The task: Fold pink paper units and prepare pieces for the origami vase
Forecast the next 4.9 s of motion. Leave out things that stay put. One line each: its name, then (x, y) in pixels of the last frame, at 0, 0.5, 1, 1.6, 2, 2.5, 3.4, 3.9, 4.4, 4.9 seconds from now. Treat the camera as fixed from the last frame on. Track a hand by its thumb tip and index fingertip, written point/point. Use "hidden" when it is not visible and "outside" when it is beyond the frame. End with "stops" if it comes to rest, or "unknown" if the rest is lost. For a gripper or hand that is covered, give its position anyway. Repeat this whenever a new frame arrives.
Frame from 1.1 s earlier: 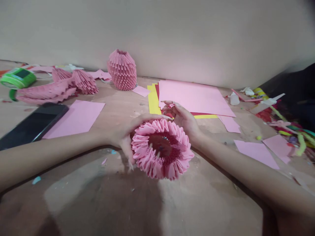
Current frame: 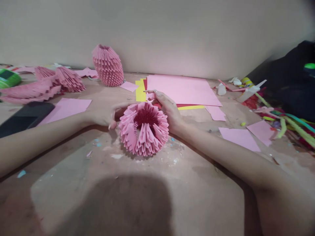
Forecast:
unfinished pink origami vase with wide opening: (144, 129) (144, 124) (146, 123) (148, 123) (147, 119) (146, 117) (148, 120) (148, 121) (150, 123) (141, 118)
small folded pink paper unit: (151, 96) (155, 97) (159, 97) (169, 101) (177, 100) (173, 102) (174, 105) (174, 108) (174, 110) (171, 105)
right hand: (153, 90)/(148, 96) (153, 92)/(149, 93) (164, 91)/(159, 94) (174, 93)/(167, 99) (181, 88)/(175, 102) (177, 91)/(177, 106) (175, 93)/(177, 107) (175, 95)/(176, 109) (175, 96)/(177, 111) (173, 94)/(175, 106)

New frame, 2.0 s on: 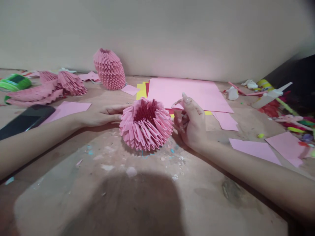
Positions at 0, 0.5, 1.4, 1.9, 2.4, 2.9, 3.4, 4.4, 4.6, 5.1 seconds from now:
unfinished pink origami vase with wide opening: (146, 125) (143, 124) (145, 128) (144, 130) (145, 132) (138, 125) (139, 134) (143, 165) (143, 165) (142, 168)
small folded pink paper unit: (178, 106) (173, 109) (174, 112) (173, 116) (173, 119) (171, 112) (169, 112) (165, 112) (162, 109) (162, 112)
left hand: (126, 119)/(138, 110) (122, 106)/(133, 97) (161, 113)/(149, 117) (172, 120)/(137, 119) (169, 130)/(138, 119) (126, 143)/(142, 98) unknown
right hand: (183, 93)/(177, 109) (177, 96)/(178, 113) (174, 99)/(178, 114) (173, 102)/(176, 117) (172, 103)/(177, 119) (171, 101)/(175, 113) (168, 100)/(172, 113) (163, 106)/(170, 109) (160, 109)/(165, 108) (161, 108)/(164, 112)

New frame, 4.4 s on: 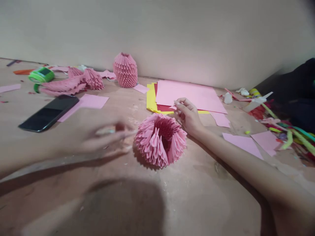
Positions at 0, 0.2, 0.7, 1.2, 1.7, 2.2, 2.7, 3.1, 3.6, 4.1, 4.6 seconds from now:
unfinished pink origami vase with wide opening: (160, 140) (160, 140) (159, 143) (155, 135) (156, 136) (156, 137) (157, 141) (156, 140) (150, 130) stops
small folded pink paper unit: (173, 108) (171, 105) (171, 107) (171, 109) (169, 110) (172, 108) (159, 194) (141, 177) (154, 168) (157, 166) (172, 121)
left hand: (129, 136)/(133, 138) (158, 110)/(158, 112) (171, 129)/(166, 136) (159, 122)/(150, 127) (153, 125)/(146, 135) (150, 132)/(143, 138) (153, 143)/(146, 144) (148, 146)/(142, 148) (154, 99)/(156, 105) (156, 112)/(156, 110) unknown
right hand: (173, 102)/(177, 105) (170, 104)/(173, 105) (171, 103)/(171, 108) (170, 103)/(172, 109) (169, 103)/(171, 110) (173, 100)/(174, 107) (151, 177)/(157, 162) (141, 186)/(144, 186) (154, 169)/(151, 173) (157, 167)/(155, 171) (172, 122)/(171, 126)

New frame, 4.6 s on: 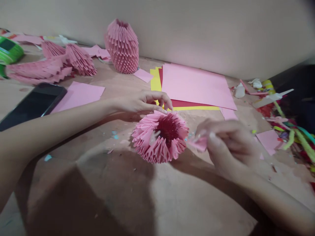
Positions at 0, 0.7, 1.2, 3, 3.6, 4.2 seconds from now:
small folded pink paper unit: (199, 142) (173, 109) (171, 108) (170, 112) hidden hidden
right hand: (199, 144)/(197, 149) (172, 99)/(177, 107) (168, 103)/(181, 108) (168, 113)/(186, 112) (162, 119)/(178, 125) (158, 123)/(182, 122)

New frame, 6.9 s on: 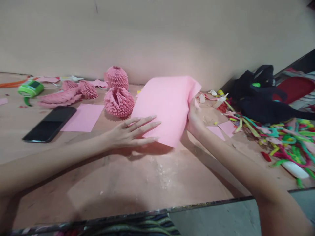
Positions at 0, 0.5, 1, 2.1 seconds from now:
large pink paper sheet: (162, 110) (153, 150) (148, 137) (141, 146)
left hand: (145, 146)/(156, 141) (117, 178)/(138, 181) (128, 138)/(138, 130) (146, 147)/(138, 130)
right hand: (193, 94)/(181, 104) (177, 128)/(179, 120) (171, 135)/(168, 120) (160, 170)/(152, 150)

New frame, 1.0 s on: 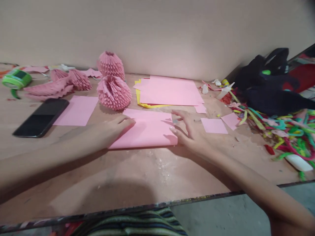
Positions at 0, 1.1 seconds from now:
large pink paper sheet: (147, 130) (139, 140)
left hand: (126, 132)/(136, 124) (144, 141)/(137, 124)
right hand: (170, 129)/(168, 112) (160, 164)/(151, 144)

